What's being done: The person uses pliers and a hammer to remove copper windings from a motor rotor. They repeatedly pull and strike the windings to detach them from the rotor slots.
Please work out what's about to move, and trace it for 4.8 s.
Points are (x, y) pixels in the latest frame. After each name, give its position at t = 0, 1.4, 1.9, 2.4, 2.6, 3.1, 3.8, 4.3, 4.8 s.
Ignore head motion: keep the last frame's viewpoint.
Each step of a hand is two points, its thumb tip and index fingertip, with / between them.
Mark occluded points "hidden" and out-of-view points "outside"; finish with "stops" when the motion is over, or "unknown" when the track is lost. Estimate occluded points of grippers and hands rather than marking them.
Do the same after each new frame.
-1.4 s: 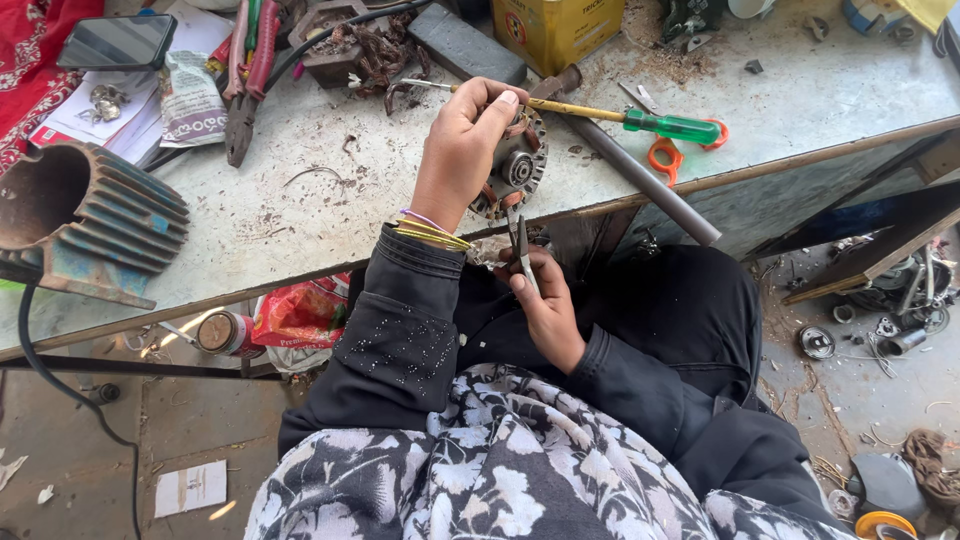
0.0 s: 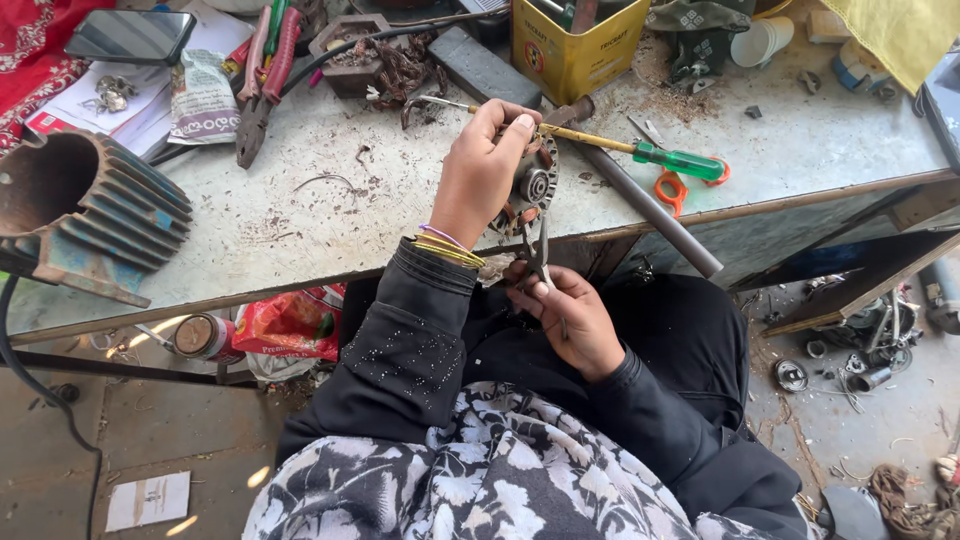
round motor rotor with copper windings: (526, 177) (520, 186) (517, 184) (528, 178) (531, 180) (528, 195) (522, 215) (534, 207) (518, 195)
metal needle-nose pliers: (537, 255) (522, 273) (530, 266) (533, 261) (535, 262) (544, 267) (554, 276) (559, 270) (542, 267)
left hand: (527, 115)/(537, 118) (517, 131)/(531, 133) (512, 130)/(523, 129) (535, 123)/(537, 122) (536, 128)/(539, 124) (531, 160)/(528, 145) (530, 170)/(522, 148) (581, 183)/(556, 160) (538, 156)/(532, 150)
right hand: (539, 285)/(527, 271) (515, 327)/(521, 296) (523, 290)/(528, 282) (522, 295)/(529, 311) (532, 295)/(537, 313) (528, 277)/(556, 284) (537, 290)/(568, 290) (563, 284)/(585, 288) (533, 296)/(538, 307)

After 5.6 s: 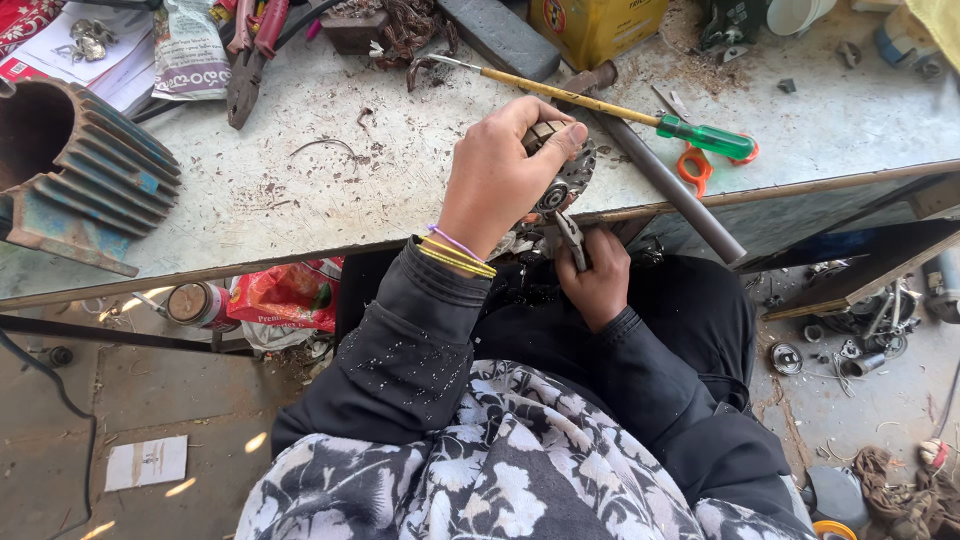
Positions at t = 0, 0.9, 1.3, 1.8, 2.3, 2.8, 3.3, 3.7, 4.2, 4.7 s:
round motor rotor with copper windings: (552, 175) (529, 175) (511, 169) (466, 103) (483, 119) (508, 107) (521, 112) (524, 123) (469, 104) (476, 112)
metal needle-nose pliers: (571, 240) (573, 251) (575, 249) (577, 246) (586, 168) (556, 113) (544, 102) (544, 102) (544, 102) (579, 172)
left hand: (584, 130)/(563, 129) (542, 129)/(542, 126) (498, 120)/(498, 107) (514, 131)/(438, 54) (510, 142)/(486, 77) (524, 141)/(512, 79) (535, 149)/(528, 84) (533, 157)/(533, 96) (469, 98)/(458, 67) (466, 94)/(474, 71)
right hand: (561, 236)/(581, 245) (575, 291)/(550, 260) (576, 288)/(551, 253) (573, 278)/(560, 245) (597, 203)/(617, 155) (564, 115)/(568, 84) (561, 113)/(562, 94) (564, 127)/(566, 108) (568, 159)/(574, 138) (585, 207)/(595, 187)

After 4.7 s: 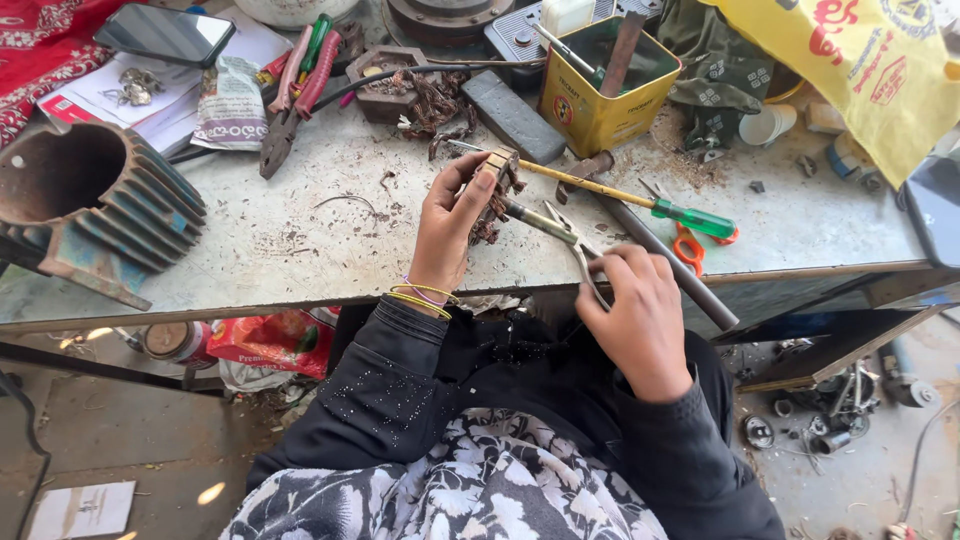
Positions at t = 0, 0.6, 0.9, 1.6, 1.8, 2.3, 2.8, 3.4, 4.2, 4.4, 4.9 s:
round motor rotor with copper windings: (492, 192) (523, 216) (527, 218) (513, 238) (542, 252) (540, 262) (532, 262) (538, 265) (541, 268) (539, 265) (542, 260)
metal needle-nose pliers: (579, 251) (614, 283) (637, 279) (591, 313) (596, 312) (583, 312) (583, 322) (585, 329) (597, 322) (588, 323) (596, 304)
left hand: (486, 177)/(492, 157) (535, 222)/(520, 197) (559, 258)/(510, 199) (555, 283)/(543, 210) (569, 292)/(581, 236) (571, 330)/(563, 234) (594, 230)/(551, 218) (609, 237)/(557, 216) (600, 212)/(566, 221) (590, 206)/(565, 219) (579, 205)/(558, 215)
right hand: (586, 284)/(596, 267) (618, 309)/(625, 298) (653, 315)/(642, 311) (614, 352)/(599, 350) (618, 355)/(604, 351) (603, 351)/(593, 348) (599, 363)/(595, 365) (593, 366)/(598, 366) (604, 350)/(610, 342) (594, 349)/(604, 339) (602, 321)/(613, 312)

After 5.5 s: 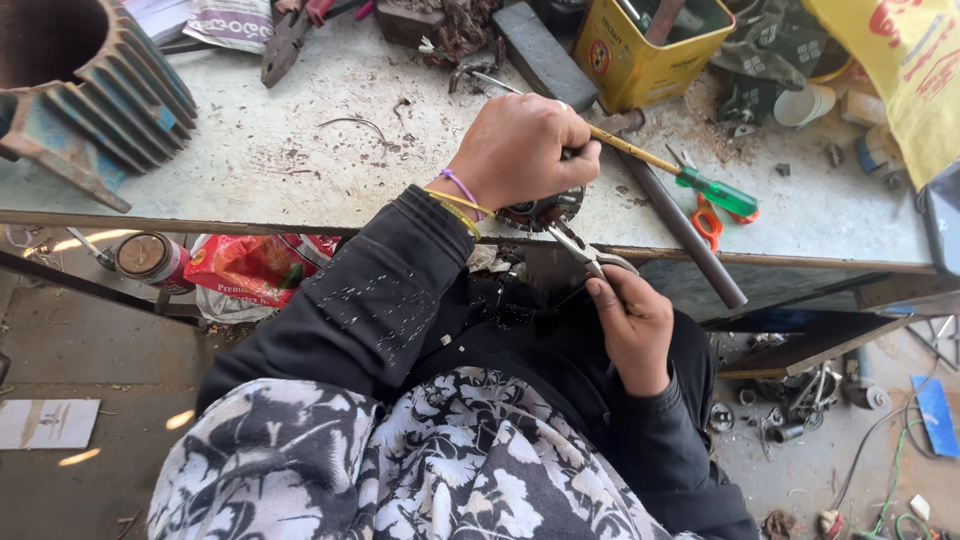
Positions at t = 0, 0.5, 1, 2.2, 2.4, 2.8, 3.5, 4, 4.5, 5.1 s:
round motor rotor with copper windings: (542, 199) (526, 183) (503, 160) (491, 140) (491, 142) (493, 144) (493, 131) stops
metal needle-nose pliers: (588, 258) (603, 261) (575, 163) stops
long yellow screwdriver with green handle: (621, 145) (621, 145) (621, 145) (621, 145) (621, 145) (621, 145) (621, 145) (621, 145) (621, 145) (677, 146)
left hand: (593, 148)/(570, 155) (572, 113)/(559, 130) (543, 91)/(546, 121) (537, 90)/(524, 119) (534, 90)/(525, 121) (530, 81)/(524, 114) (513, 43)/(501, 93) (544, 103)/(508, 110) (536, 93)/(501, 101) (532, 105)/(509, 98)
right hand: (592, 279)/(597, 268) (614, 292)/(617, 283) (582, 182)/(591, 155) (523, 158)/(529, 143) (524, 157)/(531, 134) (528, 138)/(534, 106) (515, 191)/(530, 165) (522, 189)/(525, 166) (580, 175)/(580, 163) (683, 164)/(690, 164)

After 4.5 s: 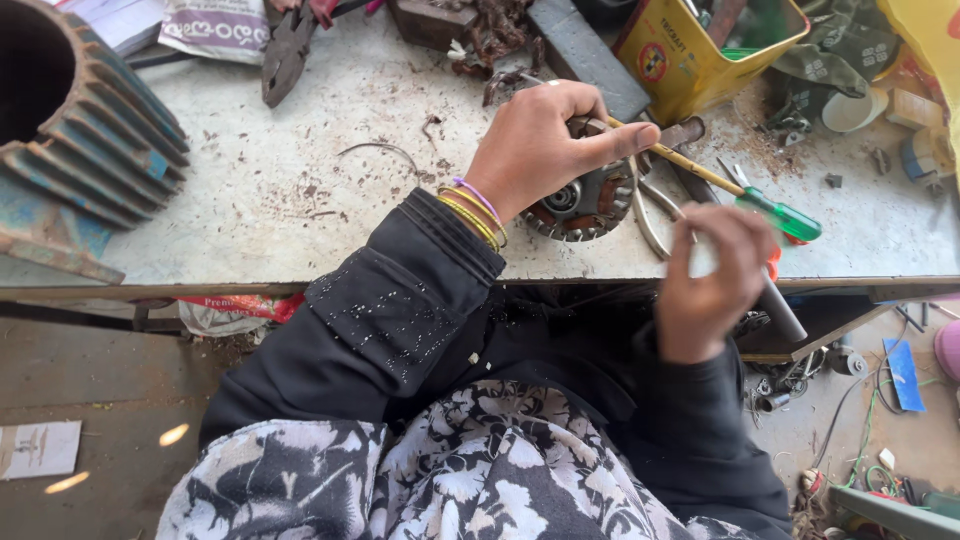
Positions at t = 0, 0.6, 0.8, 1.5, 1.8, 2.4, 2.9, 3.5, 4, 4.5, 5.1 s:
long yellow screwdriver with green handle: (682, 162) (755, 175) (828, 199) (689, 348) (684, 347) (682, 349) (680, 347) (706, 337) (732, 332) (707, 333) (724, 326)
left hand: (651, 148)/(587, 143) (647, 164)/(600, 142) (637, 139)/(584, 129) (634, 138)/(606, 143) (632, 139)/(605, 143) (627, 135)/(588, 146) (628, 128)/(596, 143) (628, 129)/(593, 145) (626, 129)/(585, 143) (626, 126)/(593, 136) (630, 134)/(600, 139)
right hand: (676, 228)/(683, 219) (781, 208)/(787, 207) (851, 293)/(853, 294) (725, 417)/(724, 368) (717, 415)/(714, 369) (716, 417)/(712, 371) (712, 413)/(705, 372) (758, 415)/(758, 369) (801, 420)/(787, 365) (753, 394)/(756, 358) (780, 391)/(776, 345)

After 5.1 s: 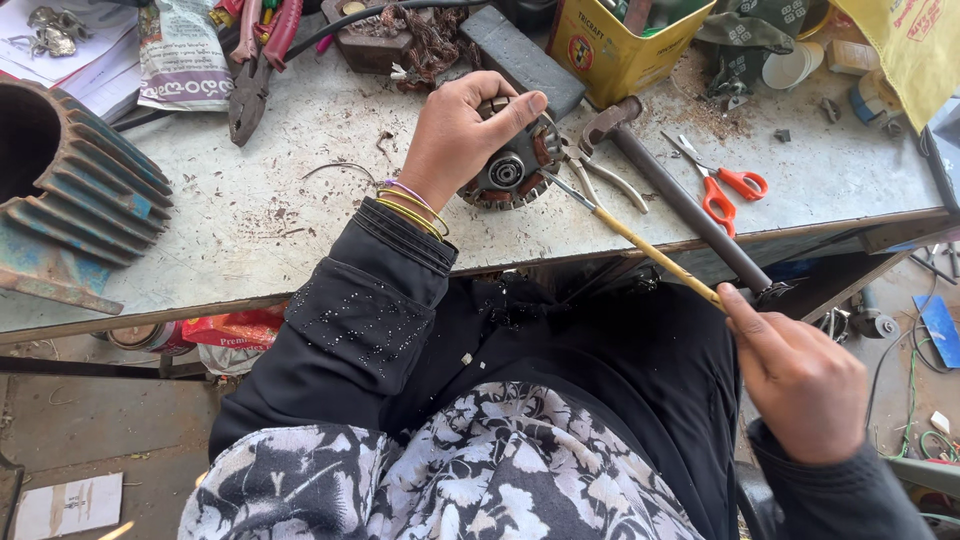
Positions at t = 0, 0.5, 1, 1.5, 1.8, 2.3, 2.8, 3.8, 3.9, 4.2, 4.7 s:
long yellow screwdriver with green handle: (679, 274) (698, 267) (713, 341) (704, 286) (701, 290) (728, 279) (737, 272) (751, 267) (755, 273) (743, 276) (736, 288)
left hand: (544, 104)/(526, 116) (551, 109)/(524, 116) (560, 125)/(545, 128) (550, 109)/(532, 117) (548, 115)/(532, 120) (550, 114)/(533, 120) (551, 111)/(531, 119) (553, 112)/(536, 120) (555, 111)/(538, 117) (549, 111)/(532, 121) (546, 111)/(528, 123)
right hand: (735, 325)/(720, 280) (755, 322)/(738, 268) (751, 365)/(723, 327) (743, 347)/(733, 302) (743, 346)/(739, 300) (805, 357)/(778, 291) (806, 333)/(786, 278) (856, 335)/(810, 273) (866, 351)/(819, 280) (844, 350)/(806, 285) (826, 357)/(792, 297)

